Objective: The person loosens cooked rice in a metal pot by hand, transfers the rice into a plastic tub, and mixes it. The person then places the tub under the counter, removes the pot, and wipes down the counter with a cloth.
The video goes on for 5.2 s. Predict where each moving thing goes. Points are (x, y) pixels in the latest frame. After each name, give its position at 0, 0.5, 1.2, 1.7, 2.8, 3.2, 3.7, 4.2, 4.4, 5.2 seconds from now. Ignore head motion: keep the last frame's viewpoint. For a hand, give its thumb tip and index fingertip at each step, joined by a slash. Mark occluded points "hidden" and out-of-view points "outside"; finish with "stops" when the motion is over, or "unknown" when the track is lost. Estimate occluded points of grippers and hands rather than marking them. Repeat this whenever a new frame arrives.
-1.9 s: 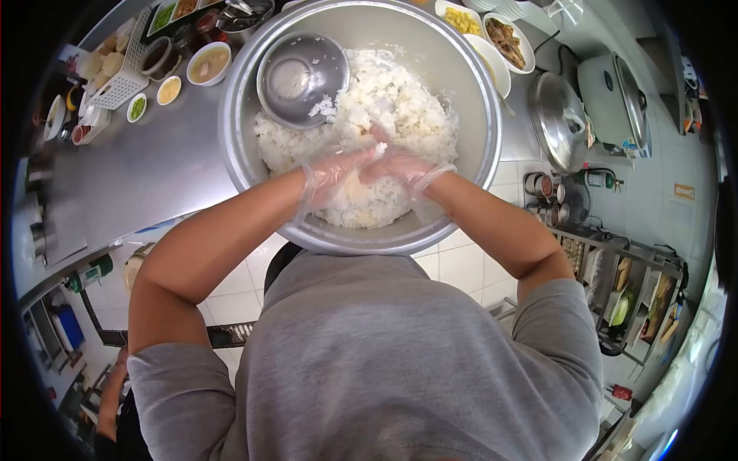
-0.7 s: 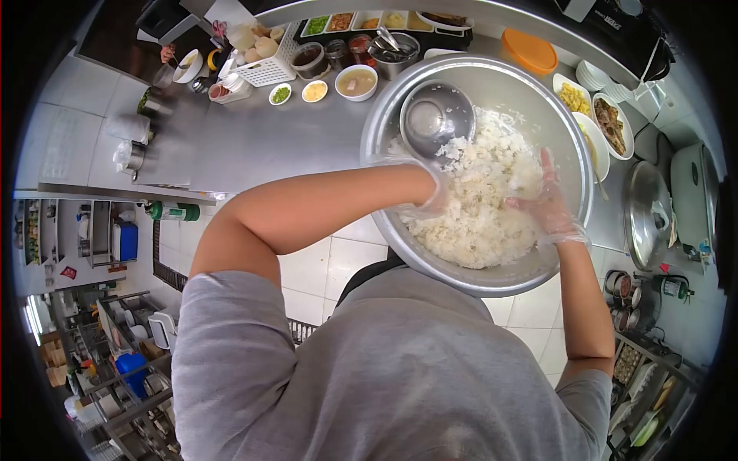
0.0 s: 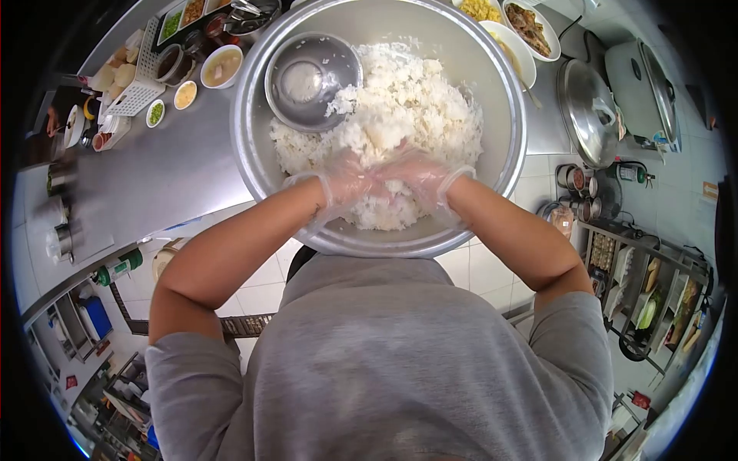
small steel bowl: (312, 81) (312, 81) (312, 81) (314, 89) (365, 5) (353, 18) (354, 24) (343, 16) (343, 16) (346, 28)
cooked white rice: (386, 133) (389, 150) (417, 158) (399, 143) (374, 150) (371, 131) (375, 144) (372, 152) (383, 133) (372, 147)
left hand: (386, 201)/(349, 171) (393, 110)/(396, 110) (410, 139)/(390, 100) (323, 46)/(325, 38) (318, 20)/(312, 17) (313, 25)/(315, 17) (304, 29)/(305, 26) (297, 12)/(301, 20) (297, 13)/(301, 18) (303, 23)/(305, 20)
right hand: (368, 172)/(366, 175) (408, 92)/(410, 98) (445, 69)/(433, 87) (437, 119)/(428, 84) (275, 121)/(270, 105) (336, 186)/(329, 175) (426, 171)/(416, 162) (318, 119)/(320, 100) (303, 187)/(300, 178) (405, 158)/(399, 134)

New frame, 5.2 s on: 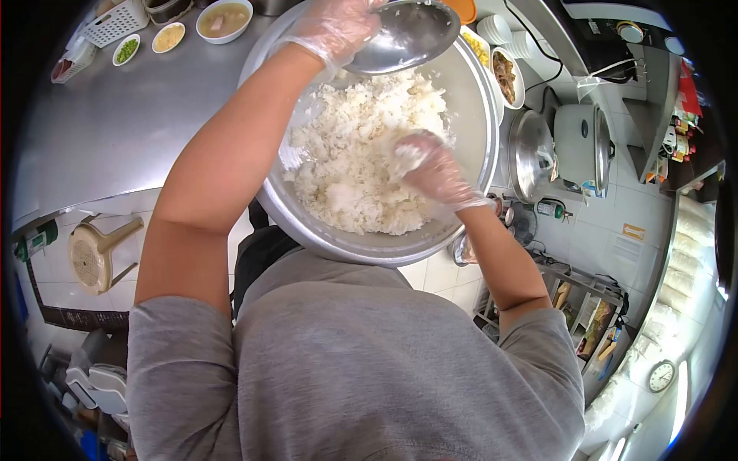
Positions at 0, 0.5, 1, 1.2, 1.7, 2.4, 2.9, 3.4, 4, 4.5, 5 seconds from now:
small steel bowl: (400, 36) (396, 39) (396, 39) (397, 38) (397, 48) (403, 17) (401, 23) (404, 17) (400, 24) stops
cooked white rice: (367, 152) (374, 154) (382, 145) (382, 143) (371, 156) (370, 154) (366, 161) (365, 154) (376, 145) (369, 160) (373, 160)
left hand: (374, 13)/(376, 11) (368, 15)/(375, 14) (375, 15)/(374, 16) (383, 17)/(386, 18) (380, 15)/(386, 18) outside/(364, 0) (364, 5)/(369, 4) outside (369, 2)/(371, 4) (365, 9)/(367, 9) (367, 10)/(366, 12)
right hand: (398, 170)/(396, 146) (452, 146)/(459, 113) (334, 202)/(317, 162) (353, 226)/(330, 196) (423, 159)/(443, 135) (328, 121)/(338, 121) (370, 176)/(348, 153) (406, 73)/(411, 66) (346, 209)/(330, 202) (407, 148)/(406, 120) (440, 145)/(460, 125)

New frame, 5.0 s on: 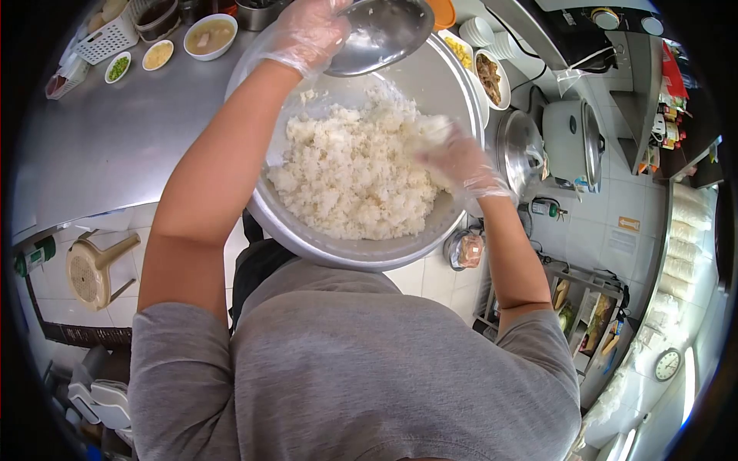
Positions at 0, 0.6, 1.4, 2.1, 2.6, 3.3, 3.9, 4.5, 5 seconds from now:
small steel bowl: (377, 35) (375, 41) (347, 65) (351, 70) stops
cooked white rice: (357, 167) (370, 150) (415, 177) (395, 162) (390, 160) (396, 168) stops
left hand: (343, 21)/(341, 23) (355, 16)/(357, 18) (369, 104)/(363, 92) (398, 155)/(381, 154) (375, 150)/(369, 146) (339, 158)/(335, 143) (416, 97)/(409, 85) (424, 146)/(423, 135) (379, 203)/(394, 173)
right hand: (423, 148)/(443, 128) (299, 209)/(292, 183) (403, 195)/(399, 153) (370, 188)/(390, 138) (359, 186)/(357, 153) (421, 172)/(418, 145) (467, 130)/(462, 113) (489, 118)/(474, 109) (432, 135)/(431, 124)

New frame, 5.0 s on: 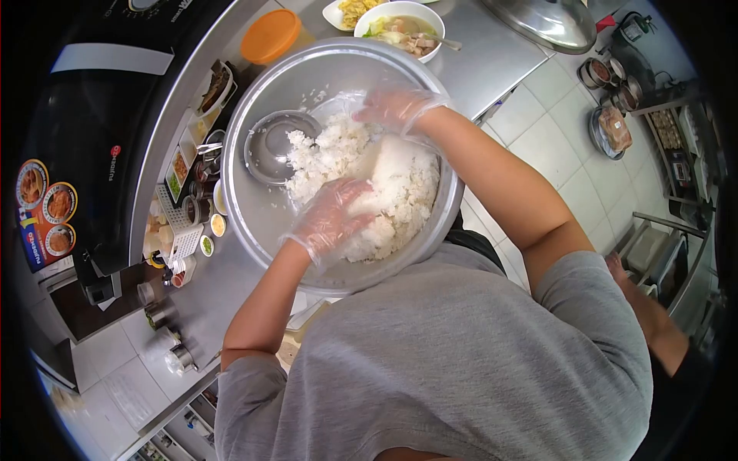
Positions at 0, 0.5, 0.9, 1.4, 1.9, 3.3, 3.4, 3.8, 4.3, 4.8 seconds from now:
cooked white rice: (367, 184) (358, 190) (361, 195) (354, 196) (361, 197) (356, 198) (356, 199) (358, 202) (356, 204) (363, 194)
left hand: (370, 223)/(367, 186) (361, 217)/(325, 164) (348, 201)/(336, 177) (341, 232)/(329, 192) (340, 197)/(322, 181) (332, 175)/(329, 161) (325, 169)/(328, 160) (294, 166)/(313, 168) (320, 222)/(298, 195) (299, 160)/(314, 164)
right hand: (358, 129)/(370, 106) (357, 206)/(325, 180) (335, 211)/(321, 182) (335, 185)/(339, 142) (338, 178)/(335, 155) (340, 203)/(315, 158) (332, 204)/(315, 157) (328, 198)/(341, 171) (343, 184)/(315, 156) (317, 165)/(334, 154)

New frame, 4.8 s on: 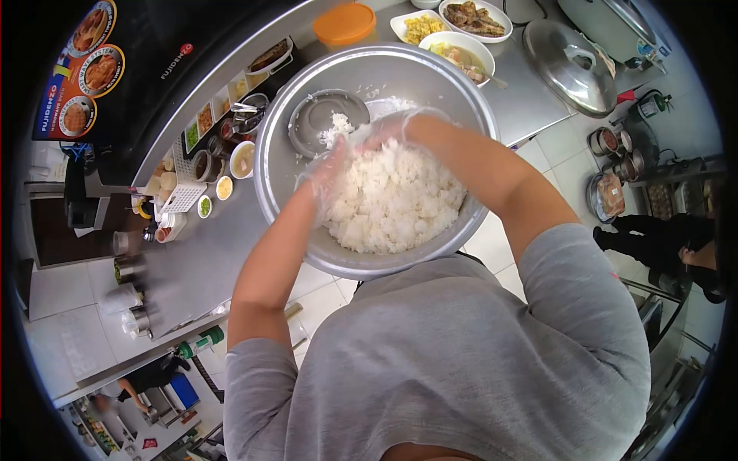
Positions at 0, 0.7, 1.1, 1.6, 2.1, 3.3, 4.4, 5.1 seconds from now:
cooked white rice: (390, 190) (382, 188) (394, 178) (398, 183) (399, 179) (382, 189) (369, 184) (372, 187)
left hand: (342, 139)/(346, 152) (359, 198)/(357, 175) (368, 164)/(341, 152) (442, 153)/(443, 147) (390, 211)/(405, 184) (325, 155)/(325, 136) (340, 148)/(337, 133) (321, 143)/(323, 134)
right hand: (361, 148)/(372, 147) (391, 178)/(382, 160) (406, 112)/(410, 91) (411, 100)/(420, 87) (415, 106)/(409, 96) (387, 159)/(389, 123) (393, 202)/(387, 188) (428, 191)/(427, 173)

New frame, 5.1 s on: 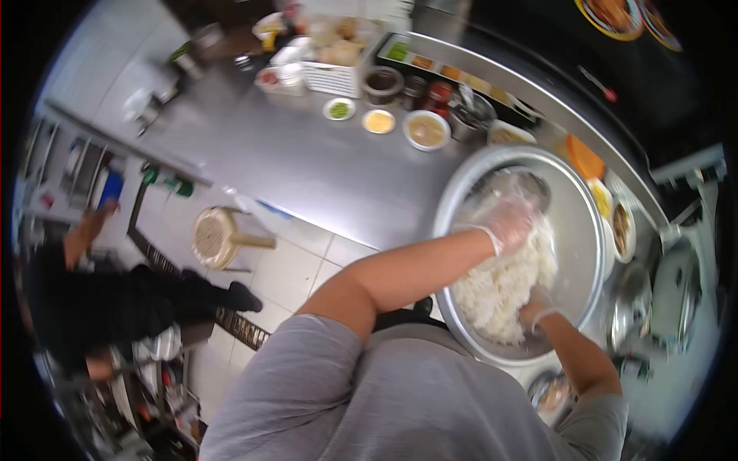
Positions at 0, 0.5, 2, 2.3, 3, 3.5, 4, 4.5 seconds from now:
cooked white rice: (502, 277) (508, 280) (508, 290) (508, 288) (522, 291) (500, 263) (526, 293) (525, 304)
left hand: (526, 225)/(530, 219) (545, 255)/(552, 243) (501, 253)/(490, 241) (499, 255)/(502, 232) (540, 280)/(535, 246) (525, 302)/(531, 289) (559, 308)/(567, 269) (534, 266)/(534, 254)
right hand: (518, 312)/(525, 299) (539, 301)/(543, 289) (528, 263)/(530, 236) (528, 250)/(533, 221) (565, 243)/(556, 224) (558, 230)/(557, 217) (571, 247)/(570, 232) (583, 368)/(588, 359)

